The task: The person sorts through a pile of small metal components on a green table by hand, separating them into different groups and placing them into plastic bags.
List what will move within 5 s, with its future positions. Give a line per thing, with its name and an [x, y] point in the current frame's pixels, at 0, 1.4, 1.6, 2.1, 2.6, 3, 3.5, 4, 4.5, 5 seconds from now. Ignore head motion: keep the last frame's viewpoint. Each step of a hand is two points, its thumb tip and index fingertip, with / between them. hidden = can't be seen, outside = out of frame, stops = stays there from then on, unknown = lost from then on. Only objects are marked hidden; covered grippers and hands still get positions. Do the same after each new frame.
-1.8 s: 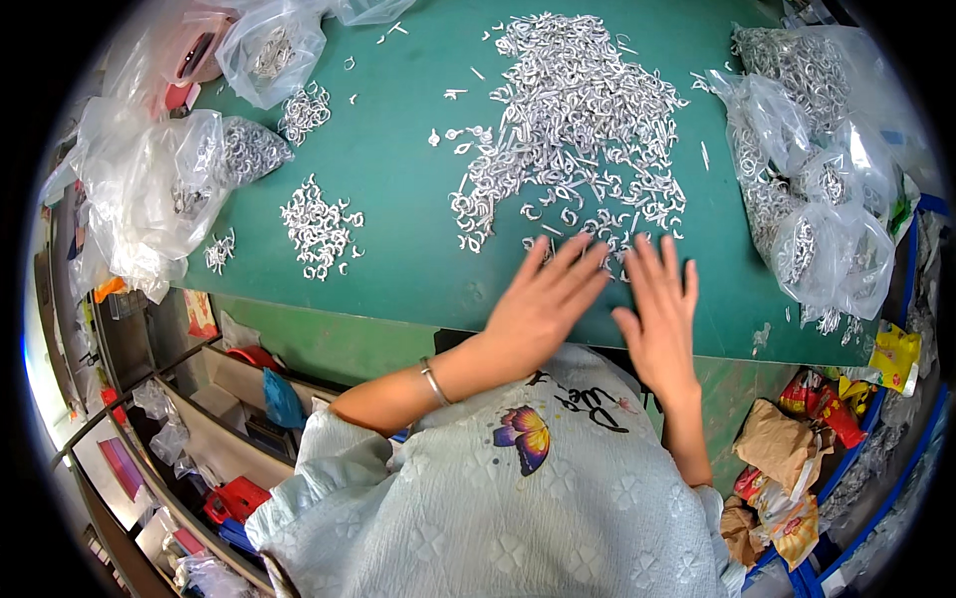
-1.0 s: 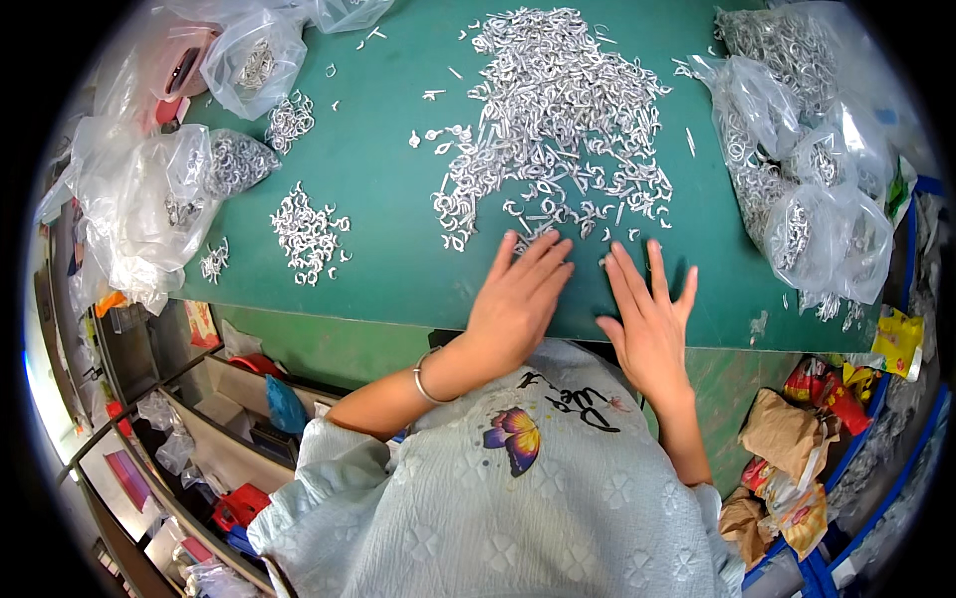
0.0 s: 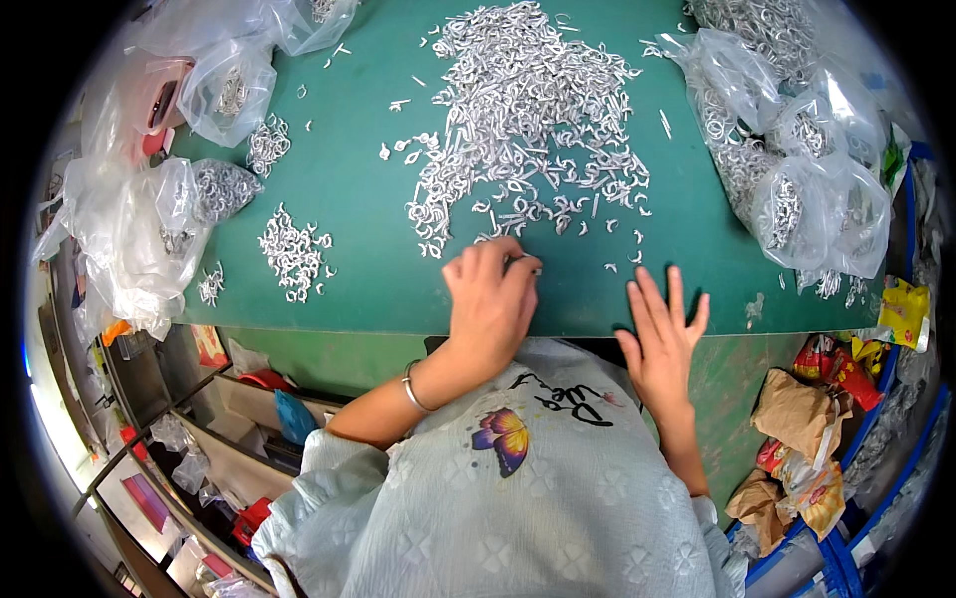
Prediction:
left hand: [526, 282]/[536, 260] [519, 292]/[532, 269] [525, 290]/[539, 267] [512, 287]/[525, 264] [528, 291]/[543, 270] [593, 286]/[611, 256] [525, 163]/[527, 156] [565, 57]/[579, 38] [544, 269]/[560, 229] [562, 305]/[585, 271]
right hand: [616, 333]/[631, 284] [593, 300]/[620, 231] [557, 304]/[575, 232] [557, 325]/[566, 252] [617, 341]/[641, 278] [645, 307]/[681, 252] [614, 313]/[631, 253] [626, 301]/[650, 244] [586, 281]/[604, 215] [600, 320]/[618, 255]

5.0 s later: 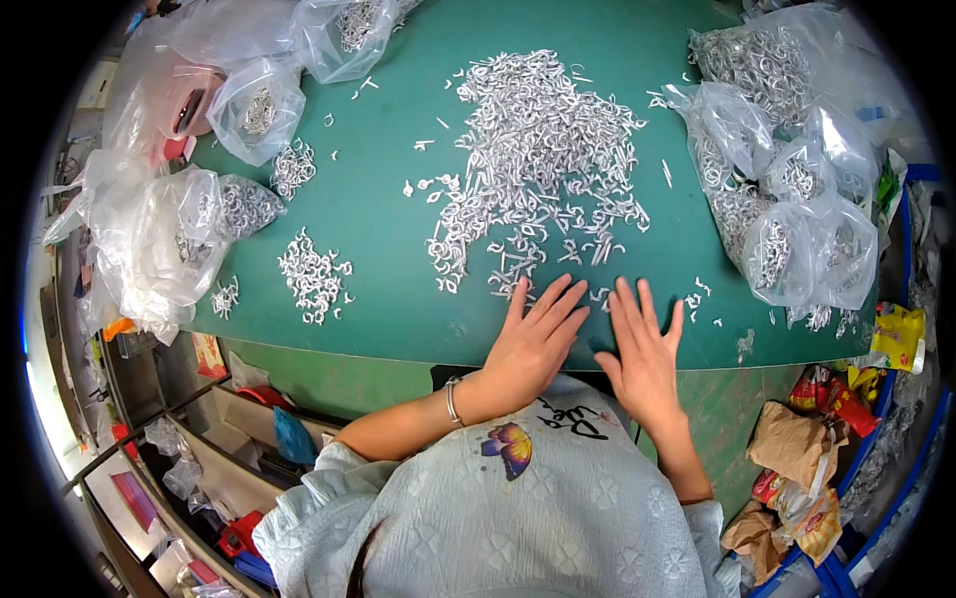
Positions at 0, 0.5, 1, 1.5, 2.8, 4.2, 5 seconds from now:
left hand: [565, 341]/[588, 310] [576, 329]/[585, 294] [556, 345]/[563, 319] [536, 321]/[547, 297] [544, 302]/[556, 264] [571, 321]/[585, 286] [554, 330]/[569, 307]
right hand: [600, 355]/[618, 296] [584, 345]/[592, 292] [591, 344]/[582, 302] [636, 322]/[660, 273] [557, 316]/[570, 251] [605, 308]/[620, 250] [596, 362]/[609, 305]

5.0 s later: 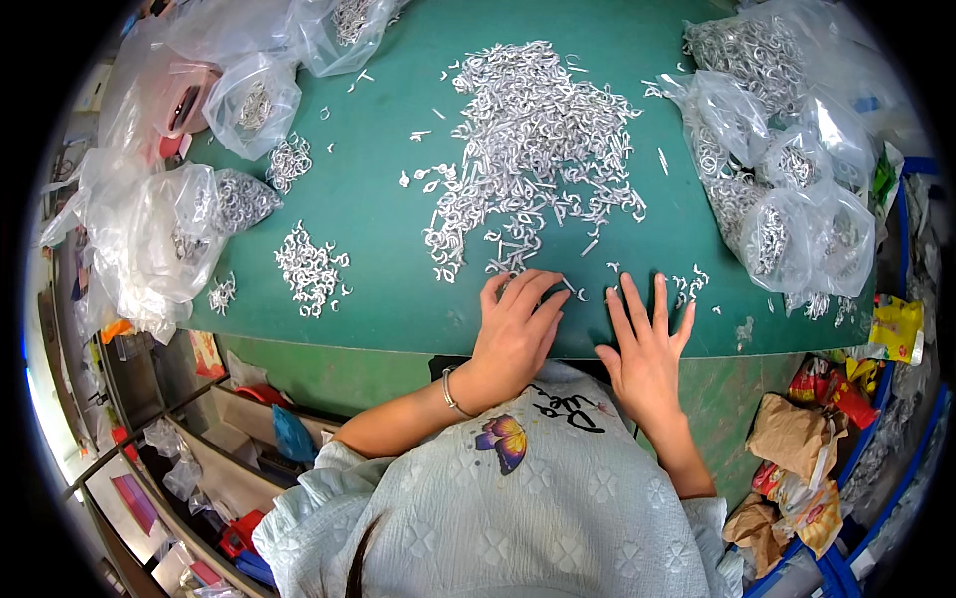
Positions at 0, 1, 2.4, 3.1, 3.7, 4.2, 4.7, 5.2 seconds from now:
left hand: [553, 318]/[568, 295] [546, 309]/[557, 287] [543, 330]/[564, 302] [555, 306]/[573, 276] [561, 304]/[585, 269] [577, 323]/[606, 294] [533, 286]/[546, 256] [498, 289]/[506, 257]
right hand: [595, 351]/[608, 294] [576, 342]/[582, 280] [598, 342]/[619, 278] [617, 331]/[640, 277] [609, 305]/[620, 251] [623, 318]/[632, 271] [566, 351]/[584, 287] [569, 302]/[592, 236]

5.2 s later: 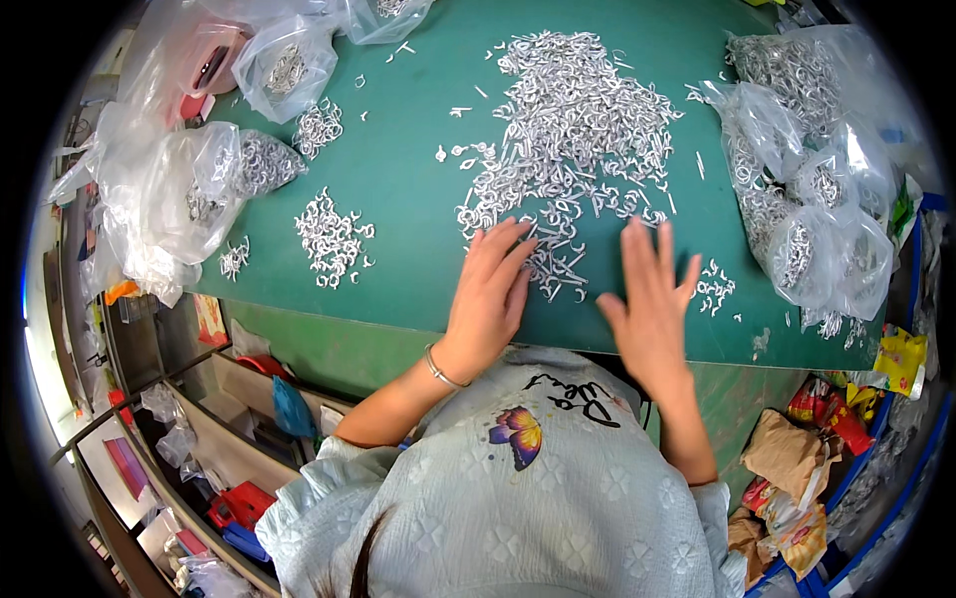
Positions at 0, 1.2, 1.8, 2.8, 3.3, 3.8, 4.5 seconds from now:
left hand: [526, 275]/[538, 243] [551, 319]/[577, 290] [547, 313]/[573, 292] [572, 304]/[598, 278] [539, 301]/[559, 278] [531, 311]/[554, 288] [551, 308]/[576, 268]
right hand: [595, 294]/[625, 231] [596, 341]/[614, 275] [621, 318]/[634, 268] [601, 347]/[614, 289] [597, 340]/[603, 279] [585, 326]/[594, 261] [606, 326]/[616, 262]

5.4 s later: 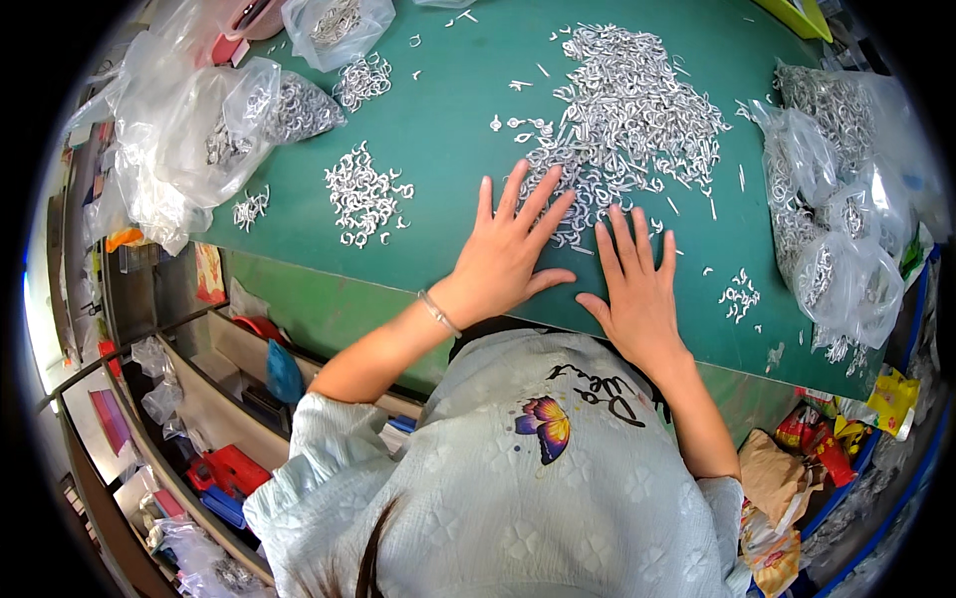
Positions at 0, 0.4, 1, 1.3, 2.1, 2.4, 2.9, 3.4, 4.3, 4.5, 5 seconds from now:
left hand: [569, 266]/[568, 186] [597, 167]/[600, 107] [359, 216]/[347, 170] [140, 363]/[127, 366] [537, 250]/[539, 204] [544, 255]/[554, 215] [572, 291]/[579, 248] [562, 278]/[564, 265] [565, 278]/[573, 261] [543, 267]/[550, 256] [554, 253]/[565, 228]
right hand: [579, 289]/[599, 219] [597, 179]/[599, 128] [570, 270]/[582, 205] [577, 279]/[591, 212] [567, 303]/[572, 241] [583, 312]/[594, 251] [608, 276]/[616, 223] [626, 274]/[627, 245] [720, 291]/[729, 280] [663, 251]/[685, 215] [614, 253]/[636, 209]

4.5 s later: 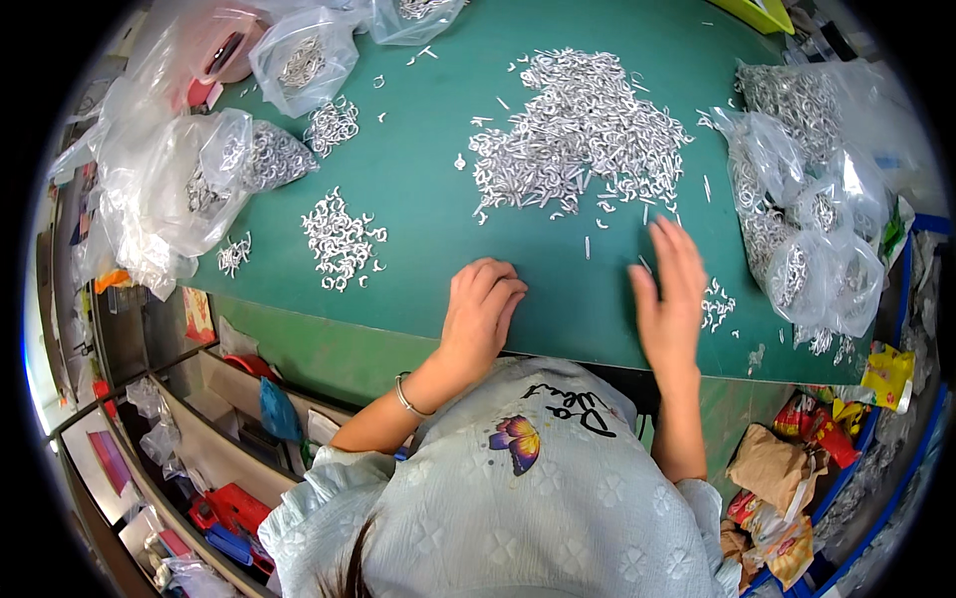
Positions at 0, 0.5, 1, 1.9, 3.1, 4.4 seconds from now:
left hand: [516, 299]/[521, 288] [525, 285]/[533, 261] [540, 268]/[547, 236] [546, 275]/[556, 256] [498, 271]/[505, 248] [509, 246]/[512, 212]
right hand: [631, 272]/[650, 235] [585, 279]/[602, 233] [578, 287]/[573, 269] [615, 306]/[617, 293] [573, 248]/[591, 204] [646, 337]/[676, 290]

